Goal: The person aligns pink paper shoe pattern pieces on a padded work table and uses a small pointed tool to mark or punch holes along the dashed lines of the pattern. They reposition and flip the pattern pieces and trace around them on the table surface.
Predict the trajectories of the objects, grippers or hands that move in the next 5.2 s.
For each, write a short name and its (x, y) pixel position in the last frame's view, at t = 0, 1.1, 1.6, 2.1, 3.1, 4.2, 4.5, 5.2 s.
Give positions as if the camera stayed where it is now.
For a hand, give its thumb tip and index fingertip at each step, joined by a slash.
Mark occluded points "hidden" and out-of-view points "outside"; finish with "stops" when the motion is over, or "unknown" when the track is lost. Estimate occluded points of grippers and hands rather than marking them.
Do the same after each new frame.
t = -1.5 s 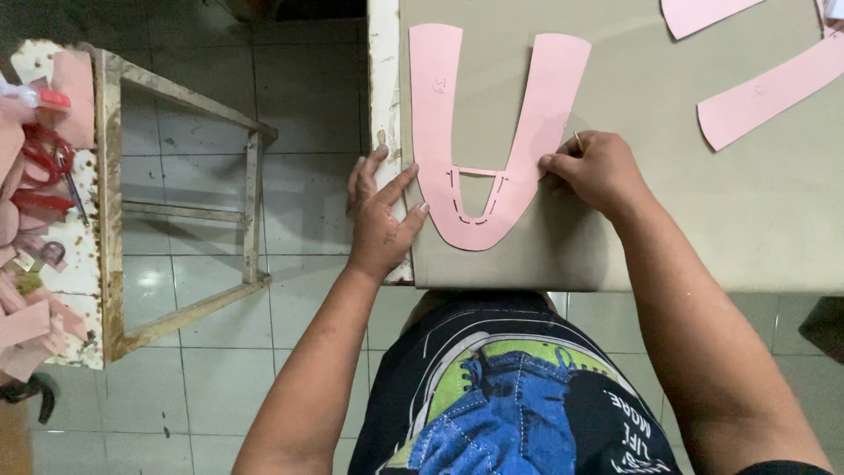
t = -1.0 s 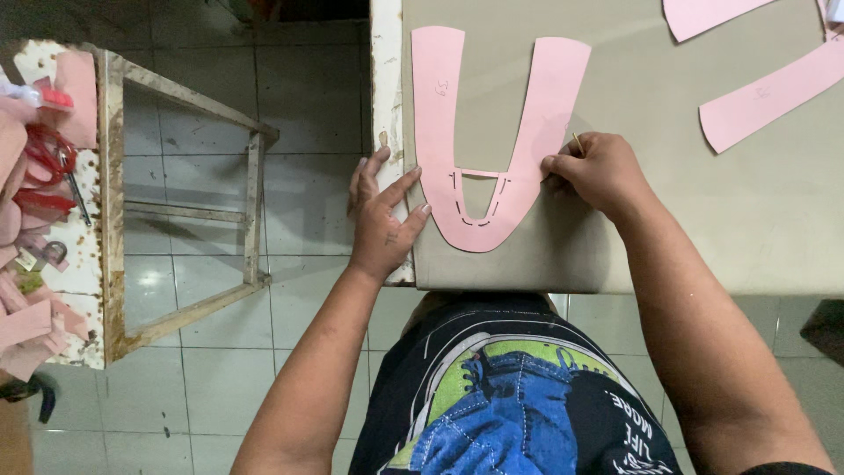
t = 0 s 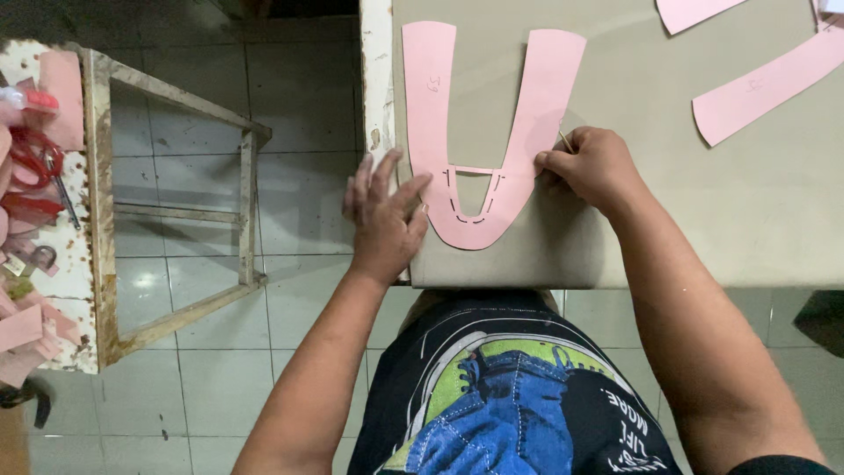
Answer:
thin pointed marking tool: (566, 141) (570, 136) (441, 163) (439, 110) outside (491, 15) (487, 51) (476, 134)
left hand: (424, 214)/(427, 183) (458, 235)/(455, 184) (488, 228)/(474, 195) (479, 210)/(470, 176) (451, 179)/(464, 123) (455, 231)/(450, 116) (458, 227)/(452, 115) (453, 192)/(452, 112)
right hand: (541, 157)/(550, 166) (550, 160)/(572, 168) (435, 173)/(437, 171) (426, 123)/(433, 123) (427, 8)/(432, 9) (491, 13)/(495, 12) (484, 77)/(480, 70) (483, 143)/(478, 137)

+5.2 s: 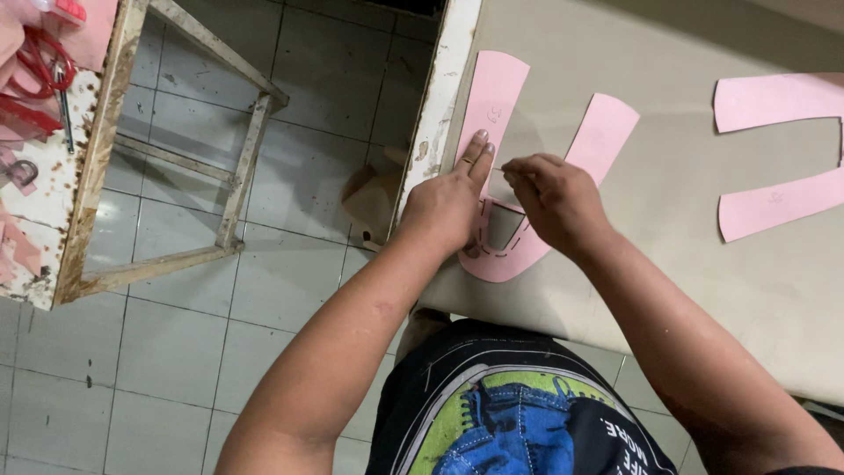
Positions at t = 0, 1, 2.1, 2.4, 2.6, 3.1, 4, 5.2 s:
thin pointed marking tool: (505, 170) (503, 204) (535, 217) (544, 220) (555, 215) (551, 213) hidden hidden
left hand: (465, 216)/(485, 141) (470, 244)/(487, 136) (469, 257)/(482, 137) (466, 261)/(482, 141) (462, 235)/(485, 141) (472, 206)/(483, 147) (491, 232)/(542, 197) (480, 246)/(539, 193)
right hand: (510, 181)/(506, 173) (511, 213)/(511, 206) (514, 261)/(516, 255) (548, 234)/(547, 225) (557, 217)/(556, 213) (553, 216)/(554, 212) (603, 105)/(602, 106) (633, 142)/(635, 140)

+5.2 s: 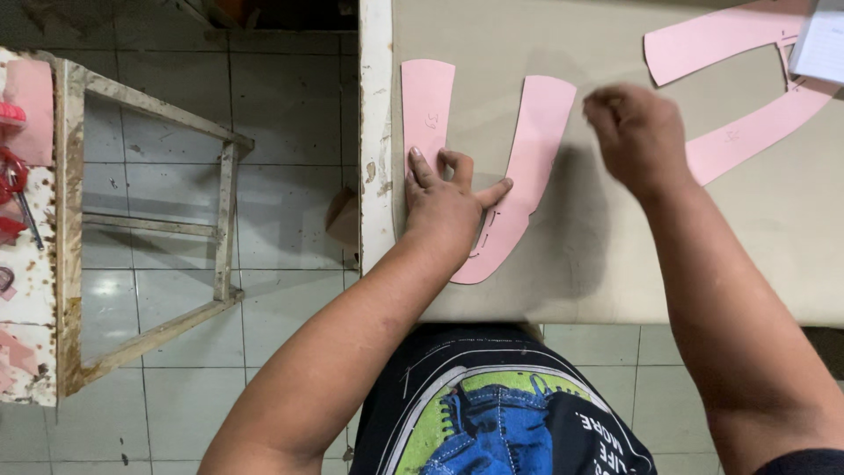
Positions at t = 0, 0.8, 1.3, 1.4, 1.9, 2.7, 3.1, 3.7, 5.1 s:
left hand: (463, 245)/(508, 180) (455, 230)/(509, 174) (451, 232)/(506, 176) (451, 230)/(505, 177) (435, 254)/(447, 161) (426, 177)/(443, 169) (439, 205)/(448, 164) (468, 237)/(457, 207) (468, 261)/(449, 213)
right hand: (588, 109)/(589, 106) (544, 222)/(546, 215) (533, 252)/(532, 241) (525, 270)/(521, 257) (512, 293)/(506, 283) (440, 225)/(436, 218) (493, 284)/(491, 274) (424, 141)/(426, 143) (488, 253)/(488, 248)

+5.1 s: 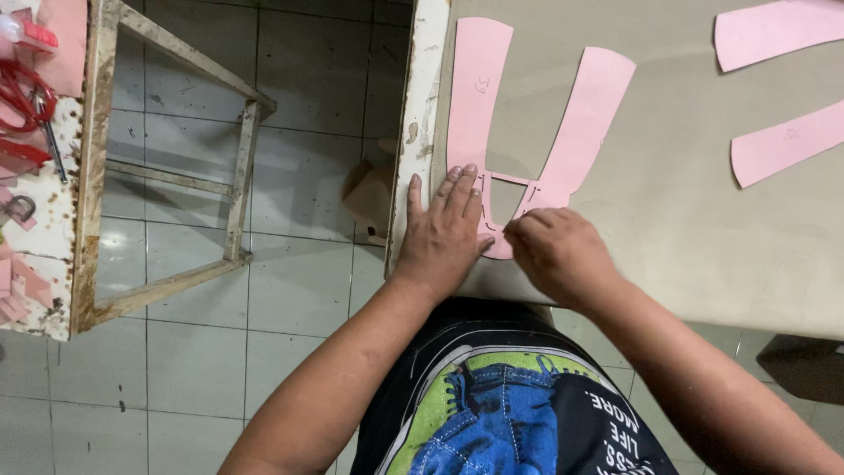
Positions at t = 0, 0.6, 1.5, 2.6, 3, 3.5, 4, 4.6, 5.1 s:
thin pointed marking tool: hidden (504, 177) (496, 222) (523, 232) (517, 232) (534, 212) (524, 219) (540, 192) (549, 196)
left hand: (490, 242)/(476, 191) (485, 238)/(474, 202) (489, 243)/(475, 194) (487, 243)/(473, 195) (486, 243)/(475, 201) (486, 240)/(504, 211) (478, 235)/(508, 216) (469, 232)/(513, 216) (477, 234)/(511, 217)
right hand: (513, 235)/(513, 230) (504, 186)/(503, 178) (500, 229)/(497, 222) (526, 238)/(527, 232) (521, 245)/(520, 237) (541, 220)/(542, 213) (536, 224)/(535, 217) (543, 202)/(547, 199) (553, 201)/(558, 194)

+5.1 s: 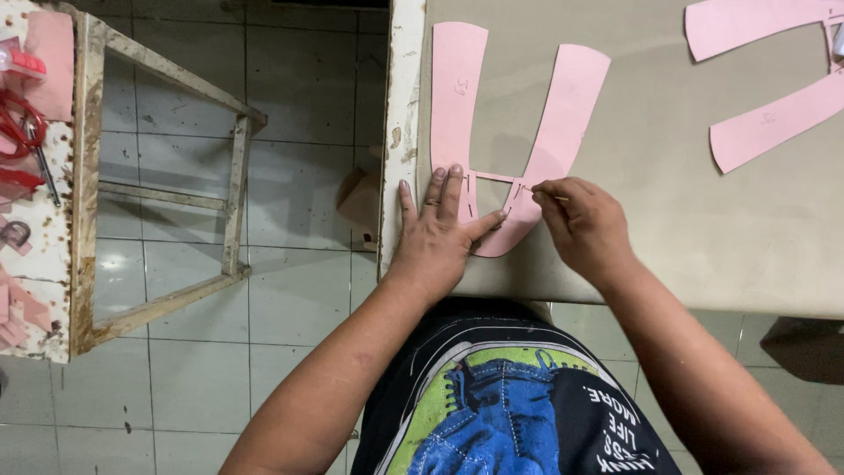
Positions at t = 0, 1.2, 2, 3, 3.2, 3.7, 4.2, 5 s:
pink U-shaped shoe pattern: (543, 169) (543, 169) (514, 111) (605, 62) (605, 61) stops
thin pointed marking tool: (538, 191) (528, 157) (587, 120) (633, 127) (631, 133) (648, 128) stops
left hand: (470, 233)/(503, 214) (465, 234)/(454, 195) (443, 164)/(447, 151) (468, 182)/(452, 129) (464, 176)/(455, 135) (461, 170)/(450, 137) stops
right hand: (542, 196)/(547, 190) (542, 157)/(531, 148) (596, 111)/(568, 122) (607, 137)/(623, 126) stops

